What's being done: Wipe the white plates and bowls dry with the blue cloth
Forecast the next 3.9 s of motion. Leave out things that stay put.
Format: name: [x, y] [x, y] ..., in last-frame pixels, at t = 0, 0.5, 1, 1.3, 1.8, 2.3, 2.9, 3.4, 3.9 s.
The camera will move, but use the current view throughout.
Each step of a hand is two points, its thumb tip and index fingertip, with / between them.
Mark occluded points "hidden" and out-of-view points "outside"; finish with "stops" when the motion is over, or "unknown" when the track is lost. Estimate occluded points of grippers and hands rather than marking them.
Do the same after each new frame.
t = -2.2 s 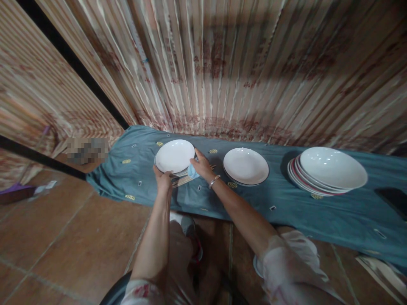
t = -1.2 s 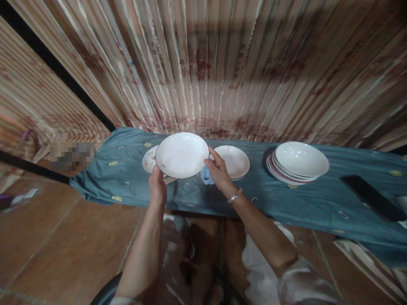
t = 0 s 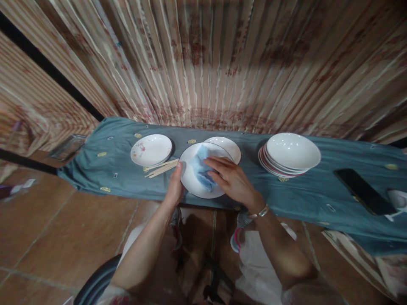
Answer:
white plate with dark rim: hidden [212, 173] [223, 178] [218, 170] [212, 161] [211, 162] [209, 163] [197, 161] [205, 167]
light blue cloth: [205, 168] [192, 178] [208, 162] [223, 156] [221, 168] [203, 160] [211, 154] [200, 167] [185, 169]
right hand: [210, 172]/[202, 161] [197, 188]/[189, 188] [212, 175]/[206, 164] [225, 168]/[220, 159] [221, 180]/[217, 175] [206, 178]/[197, 165] [212, 167]/[211, 153] [205, 179]/[197, 171] [192, 180]/[179, 167]

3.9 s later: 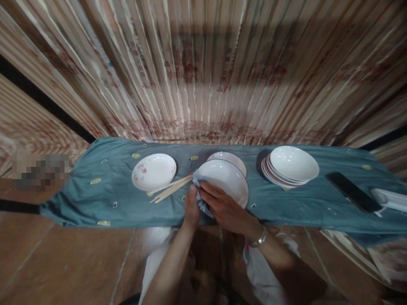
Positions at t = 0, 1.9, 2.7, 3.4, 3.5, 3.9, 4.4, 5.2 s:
white plate with dark rim: [221, 187] hidden [202, 173] [204, 169] [205, 169] [206, 174] [208, 179] [208, 174]
light blue cloth: [200, 191] [217, 177] [223, 173] [224, 174] [224, 174] [227, 174] stops
right hand: [210, 203]/[194, 191] [219, 186]/[216, 178] [222, 178]/[223, 179] [222, 179]/[220, 177] [222, 178]/[221, 177] [226, 177]/[225, 177] stops

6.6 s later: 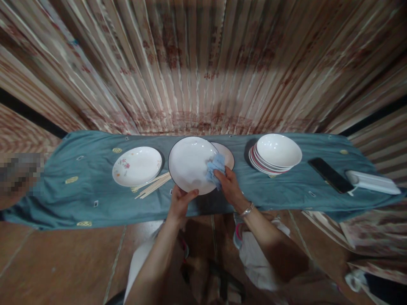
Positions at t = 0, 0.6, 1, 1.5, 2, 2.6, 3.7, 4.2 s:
left hand: [200, 189]/[194, 178] [190, 189]/[189, 176] [206, 189]/[197, 172] [199, 189]/[193, 176] [192, 188]/[190, 174] [203, 188]/[193, 171] [190, 186]/[189, 170] [206, 187]/[198, 172]

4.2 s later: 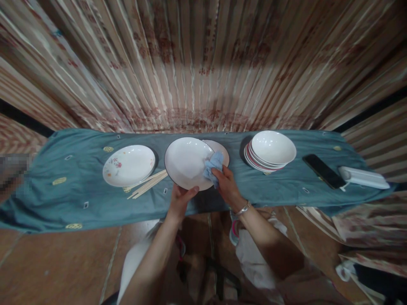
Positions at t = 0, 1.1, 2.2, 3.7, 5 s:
white plate with dark rim: [190, 164] [212, 174] [212, 171] [218, 186] [215, 172]
light blue cloth: [213, 167] [233, 163] [246, 159] [225, 161] [236, 171]
left hand: [199, 186]/[192, 171] [217, 208]/[206, 178] [214, 196]/[215, 187] [218, 192]/[220, 192] [213, 185]/[214, 179]
right hand: [211, 168]/[210, 165] [230, 166]/[230, 165] [247, 165]/[243, 153] [222, 176]/[225, 150] [237, 162]/[228, 155]

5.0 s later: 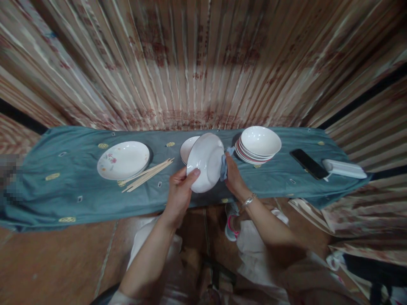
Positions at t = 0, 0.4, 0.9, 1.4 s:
white plate with dark rim: [205, 163] [209, 177] [212, 183] [212, 180]
light blue cloth: [226, 164] [224, 152] [222, 152] [215, 158]
left hand: [201, 170]/[203, 167] [206, 177]/[205, 172] [207, 179]/[209, 173] [213, 184]/[214, 177]
right hand: [226, 154]/[218, 149] [222, 153]/[218, 160] [222, 157]/[215, 158] [218, 163]/[209, 151]

